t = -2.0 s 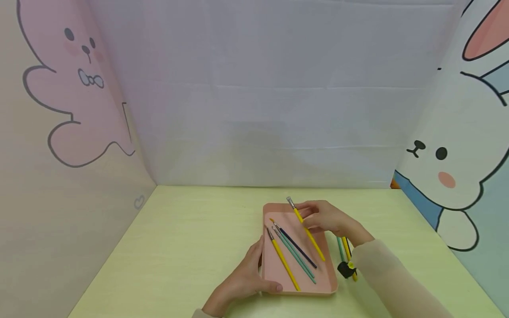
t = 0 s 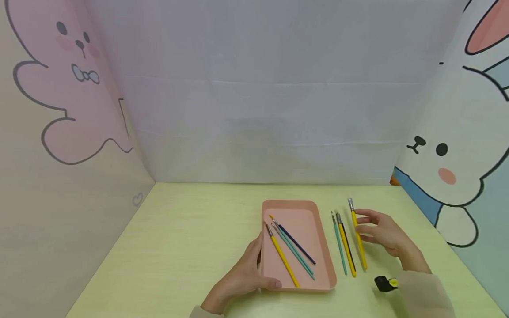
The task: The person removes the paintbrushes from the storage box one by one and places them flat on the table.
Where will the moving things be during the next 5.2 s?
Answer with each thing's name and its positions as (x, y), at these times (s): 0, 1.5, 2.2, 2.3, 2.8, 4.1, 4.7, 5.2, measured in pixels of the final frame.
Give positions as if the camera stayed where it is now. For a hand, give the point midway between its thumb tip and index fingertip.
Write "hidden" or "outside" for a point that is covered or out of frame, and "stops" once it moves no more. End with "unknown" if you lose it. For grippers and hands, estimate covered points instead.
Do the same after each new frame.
right hand: (354, 220) (352, 229) (349, 230) (349, 230) (347, 231) (347, 222) (320, 211) (294, 217)

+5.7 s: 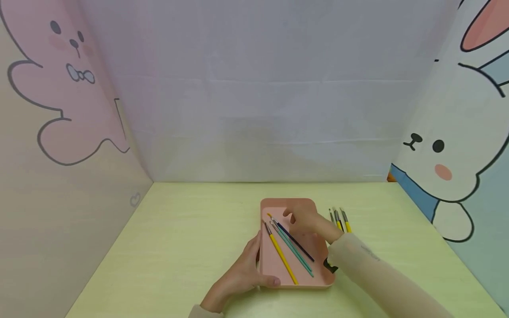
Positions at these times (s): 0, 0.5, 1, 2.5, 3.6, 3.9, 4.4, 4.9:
dark blue paintbrush: (292, 238) (292, 238) (293, 238) (303, 227) (344, 221) (356, 222) (364, 232) (361, 238)
right hand: (286, 222) (284, 227) (284, 227) (291, 215) (335, 210) (349, 213) (357, 222) (355, 227)

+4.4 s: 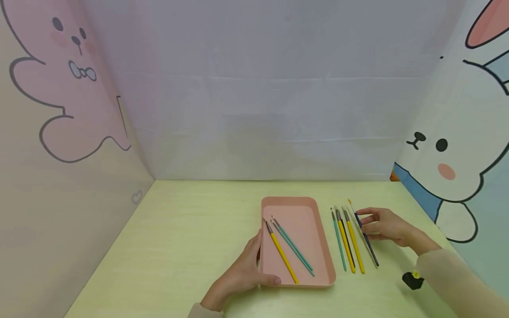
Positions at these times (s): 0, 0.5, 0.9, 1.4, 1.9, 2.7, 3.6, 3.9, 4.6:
dark blue paintbrush: (363, 232) (360, 238) (356, 238) (354, 240) (345, 234) stops
right hand: (358, 221) (356, 227) (354, 228) (353, 228) (352, 228) (317, 213) (285, 226) (283, 230) (285, 232)

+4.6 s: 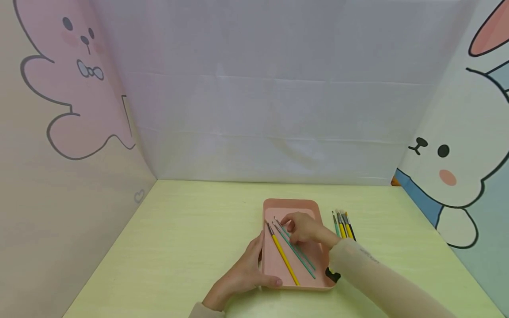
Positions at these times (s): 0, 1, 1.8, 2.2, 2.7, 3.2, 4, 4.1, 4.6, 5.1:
thin teal paintbrush: (295, 244) (298, 239) (308, 225) (325, 222) (347, 225) (363, 235) (363, 242) stops
right hand: (286, 233) (287, 230) (300, 213) (317, 211) (339, 214) (357, 222) (356, 229) stops

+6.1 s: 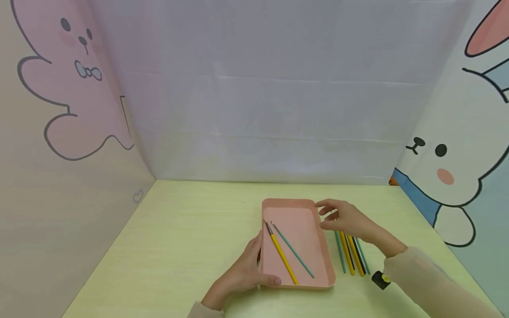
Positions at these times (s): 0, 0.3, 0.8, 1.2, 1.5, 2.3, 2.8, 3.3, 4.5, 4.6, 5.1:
thin teal paintbrush: (292, 249) (292, 249) (292, 249) (292, 249) (292, 249) (292, 245) (293, 241) (300, 232) (355, 225) (359, 226) (365, 236)
right hand: (315, 216) (298, 220) (285, 232) (283, 239) (284, 241) (286, 240) (286, 236) (294, 223) (350, 216) (354, 216) (361, 226)

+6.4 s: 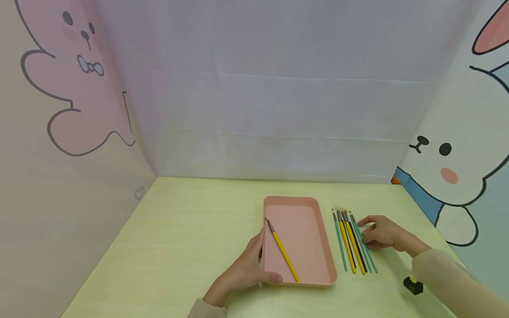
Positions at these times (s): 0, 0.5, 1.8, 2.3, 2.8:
thin teal paintbrush: (364, 241) (358, 232) stops
right hand: (359, 232) (359, 227) (290, 233) (279, 238) (276, 241)

